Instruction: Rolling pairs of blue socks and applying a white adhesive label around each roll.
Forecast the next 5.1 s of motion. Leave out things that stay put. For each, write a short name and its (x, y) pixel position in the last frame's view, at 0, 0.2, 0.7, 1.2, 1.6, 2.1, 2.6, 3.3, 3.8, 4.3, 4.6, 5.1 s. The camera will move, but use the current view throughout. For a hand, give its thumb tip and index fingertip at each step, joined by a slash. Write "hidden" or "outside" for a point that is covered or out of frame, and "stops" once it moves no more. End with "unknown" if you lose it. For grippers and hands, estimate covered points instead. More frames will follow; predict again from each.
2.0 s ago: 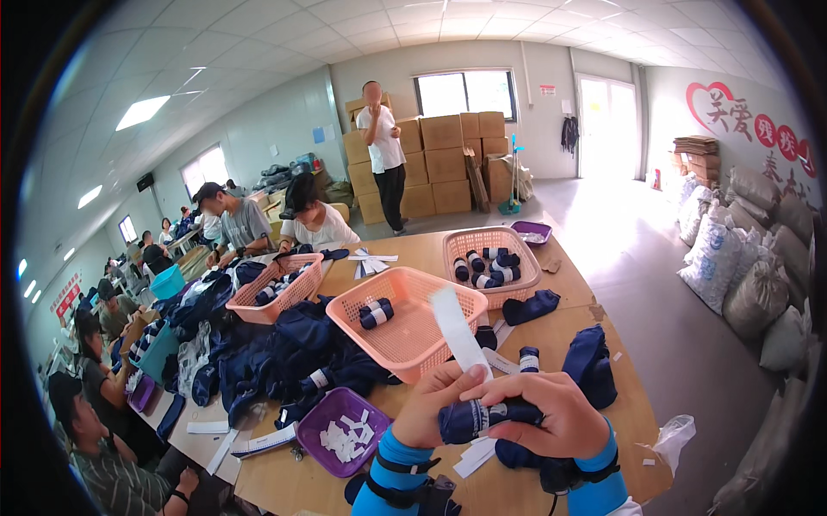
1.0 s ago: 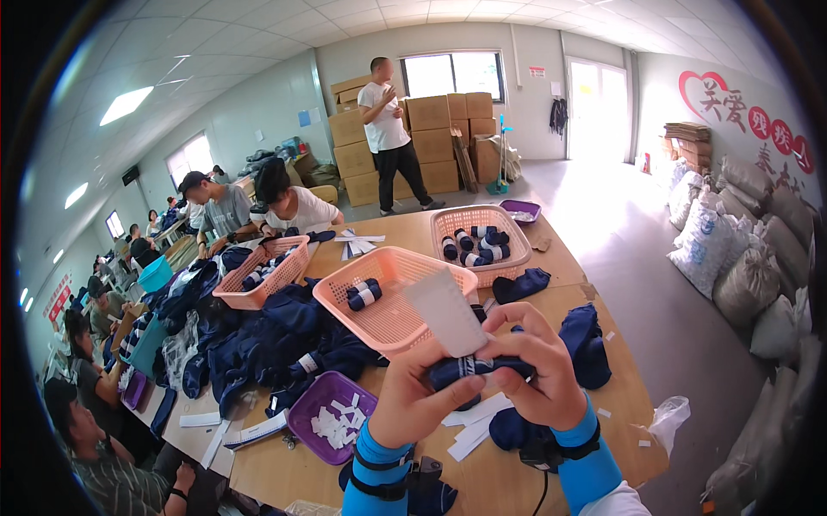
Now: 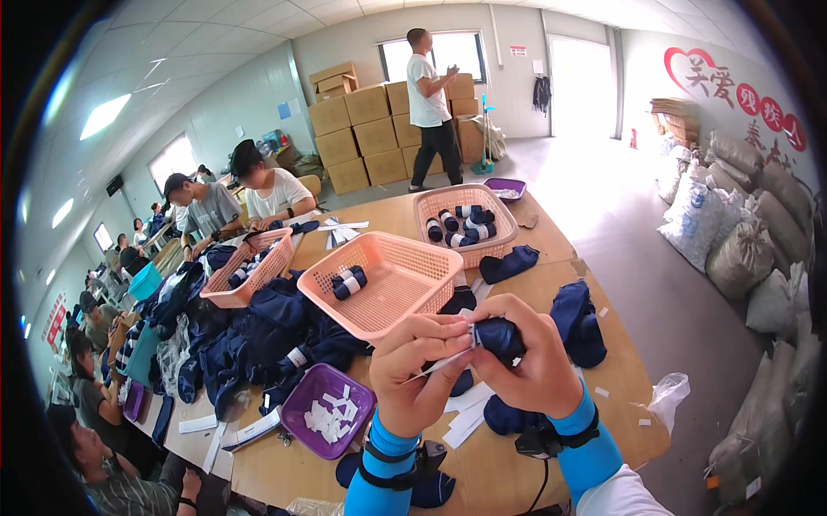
rolled pair of navy socks: (488, 341) (489, 338) (486, 337) (477, 363) (488, 372) (497, 380) (499, 394) (497, 390) (490, 397) (493, 378) (501, 379) (508, 359)
white adhesive label: (452, 355) (455, 350) (476, 343) (466, 375) (477, 373) (489, 381) (496, 398) (493, 392) (480, 401) (479, 375) (486, 372) (493, 351)
left hand: (470, 351)/(471, 340) (476, 349)/(474, 334) (489, 354)/(479, 315) (475, 382)/(474, 347) (486, 401)/(476, 369) (494, 412)/(490, 372) (503, 430)/(499, 395) (494, 413)/(492, 390) (471, 394)/(473, 380) (477, 394)/(481, 372) (481, 395)/(491, 375) (489, 374)/(482, 352)
right hand: (469, 354)/(476, 319) (472, 353)/(480, 319) (482, 333)/(490, 312) (472, 395)/(486, 334) (476, 428)/(501, 343) (479, 421)/(501, 352) (484, 441)/(493, 370) (481, 433)/(491, 370) (479, 434)/(483, 380) (474, 413)/(481, 364) (483, 413)/(490, 362) (494, 382)/(500, 338)

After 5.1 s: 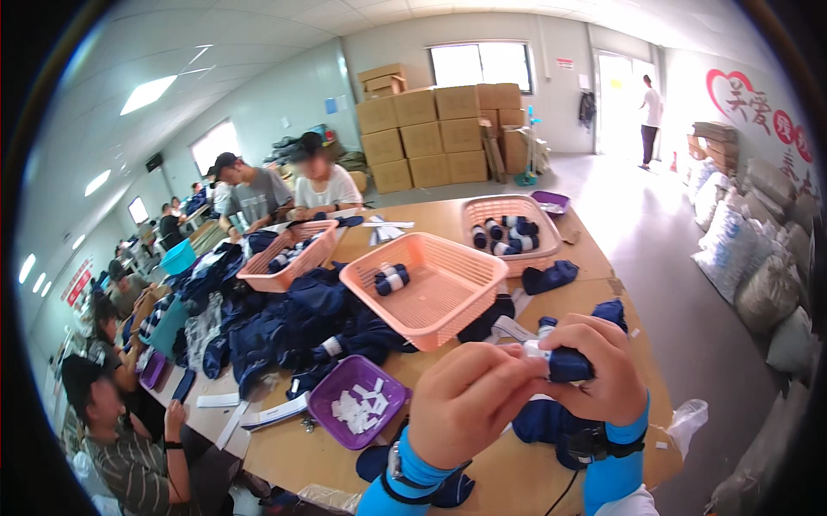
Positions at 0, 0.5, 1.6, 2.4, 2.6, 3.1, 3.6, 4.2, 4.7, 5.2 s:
rolled pair of navy socks: (549, 364) (558, 355) (555, 350) (567, 328) (573, 304) (596, 309) (519, 318) (379, 284) stops
white adhesive label: (536, 355) (549, 350) (547, 342) (566, 325) (576, 303) (601, 310) (522, 319) (377, 284) stops
left hand: (530, 377)/(528, 354) (540, 375)/(540, 362) (530, 371)/(538, 349) (544, 377)/(548, 366) (550, 371)/(542, 369) (336, 331)/(336, 330) (543, 389)/(491, 296) (441, 340)/(396, 286) (451, 496)/(442, 472) (376, 466)/(357, 456)
right hand: (533, 385)/(546, 342) (529, 386)/(551, 340) (527, 382)/(551, 338) (540, 363)/(572, 322) (583, 318)/(585, 297) (622, 328)/(625, 292) (527, 335)/(533, 309) (666, 320)/(649, 285) (682, 347)/(670, 338) (464, 506)/(449, 492)

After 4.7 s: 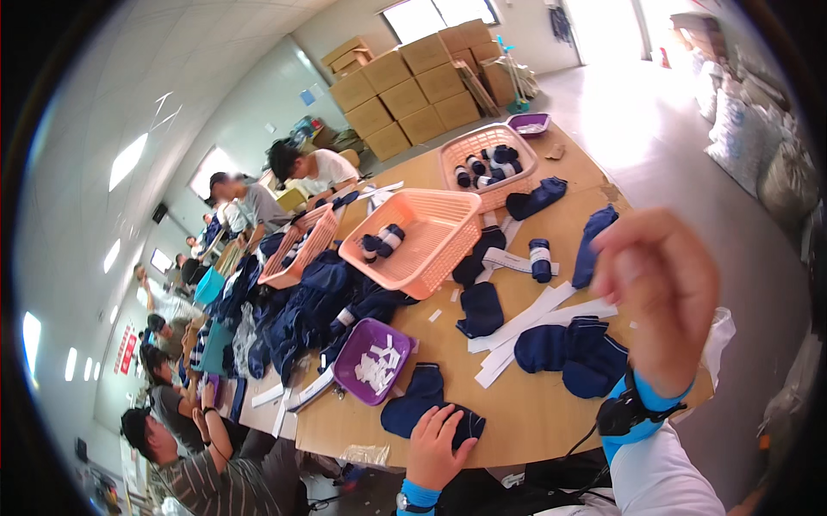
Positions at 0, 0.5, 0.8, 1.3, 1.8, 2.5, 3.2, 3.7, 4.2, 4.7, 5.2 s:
navy blue sock: (426, 418) (426, 418) (428, 426) (434, 426) (424, 432) (516, 449) (483, 418) (483, 418) (494, 416) stops
left hand: (473, 439)/(460, 415) (405, 419)/(387, 413) (411, 417)/(389, 407) (423, 426)/(415, 421) (416, 429)/(397, 415) (493, 420)/(469, 389) (457, 399)/(449, 399) (455, 400)/(458, 389) (466, 402)/(467, 389) stops
right hand: (622, 251)/(603, 242) (486, 447)/(468, 435) (494, 444)/(489, 434) (495, 440)/(494, 423) (484, 443)/(488, 397) (574, 398)/(562, 383) (543, 449)/(535, 439) (539, 440)/(532, 437) (556, 441)/(549, 439) (554, 447)/(545, 445) (553, 450)/(542, 444)

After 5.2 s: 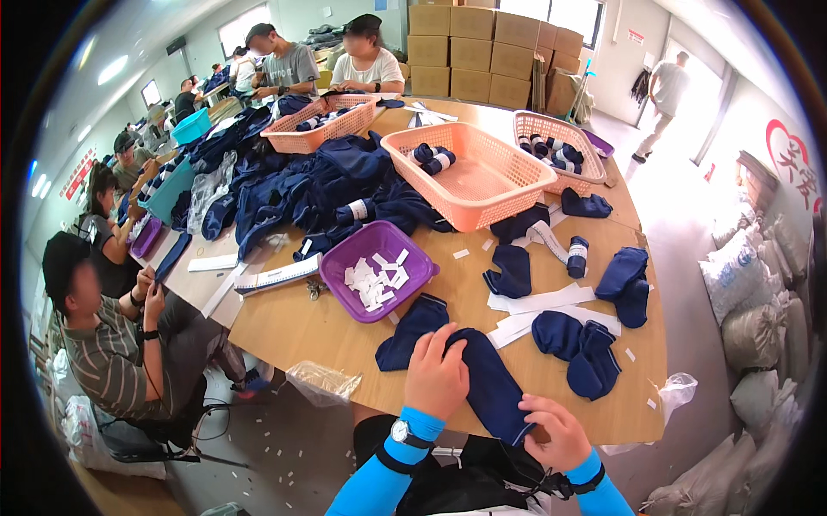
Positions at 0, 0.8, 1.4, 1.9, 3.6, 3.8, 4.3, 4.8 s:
left hand: (457, 360)/(463, 343) (499, 383)/(495, 340) (499, 383)/(493, 336) (505, 394)/(495, 340) (491, 384)/(486, 339) stops
right hand: (528, 434)/(526, 425) (532, 447)/(524, 432) (540, 429)/(530, 417) (539, 438)/(536, 428) (752, 470)/(703, 473) unknown

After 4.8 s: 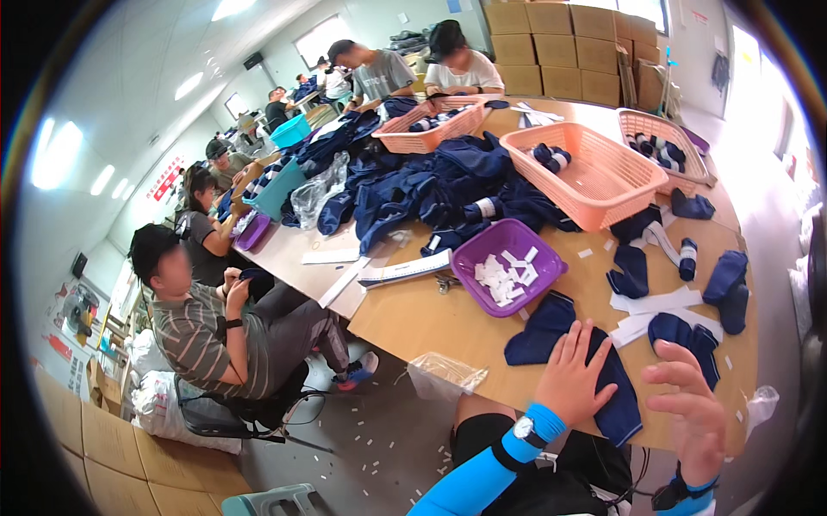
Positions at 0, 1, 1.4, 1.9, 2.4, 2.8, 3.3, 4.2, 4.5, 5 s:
navy blue sock: hidden (352, 212) (365, 205) (615, 439) (593, 447) (585, 448) (697, 385) (618, 423) (646, 421) (676, 406)
left hand: (612, 383)/(608, 334) (394, 247)/(382, 231) (369, 217)/(361, 217) (591, 453)/(597, 445) (571, 453)/(578, 452) (583, 486)/(576, 447) (485, 466)/(500, 471) (597, 455)/(604, 440) (605, 465)/(619, 447) (584, 332)/(563, 316)
right hand: (715, 434)/(643, 414) (657, 431)/(672, 403) (654, 436)/(668, 408) (677, 443)/(653, 398) (604, 449)/(586, 427) (590, 460)/(590, 421) (724, 368)/(711, 365) (640, 432)/(630, 406) (658, 411)/(636, 406) (695, 390)/(678, 384)

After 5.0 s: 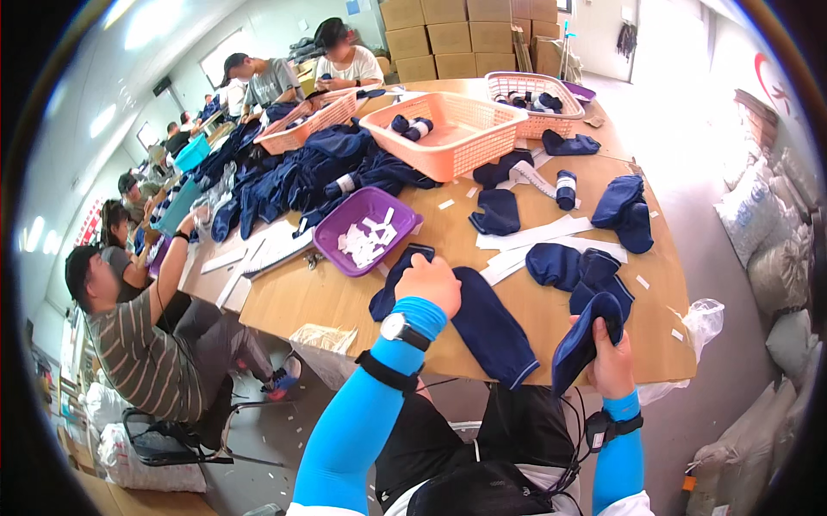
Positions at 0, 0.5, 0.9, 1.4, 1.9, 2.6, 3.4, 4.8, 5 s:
navy blue sock: (491, 325) (463, 246) (470, 325) (461, 311) (450, 350) (507, 336) (520, 351) stops
navy blue sock: (584, 338) (579, 347) (577, 350) (559, 353) (539, 339) (508, 301) (517, 315) (525, 326) (520, 325)
left hand: (457, 283)/(433, 272) (461, 252)/(440, 229) (463, 362)/(455, 349) (485, 359)/(479, 312) (441, 387)/(468, 362) (507, 373)/(518, 339) (514, 391)/(529, 380) (523, 348)/(514, 350) (514, 354)/(516, 344)
right hand: (602, 316)/(581, 316) (596, 326)/(571, 325) (597, 324)/(570, 325) (566, 329)/(555, 332) (550, 382)/(562, 350) (530, 392)/(533, 369) (545, 397)/(541, 380) (533, 351)/(541, 352) (538, 334)/(545, 345)

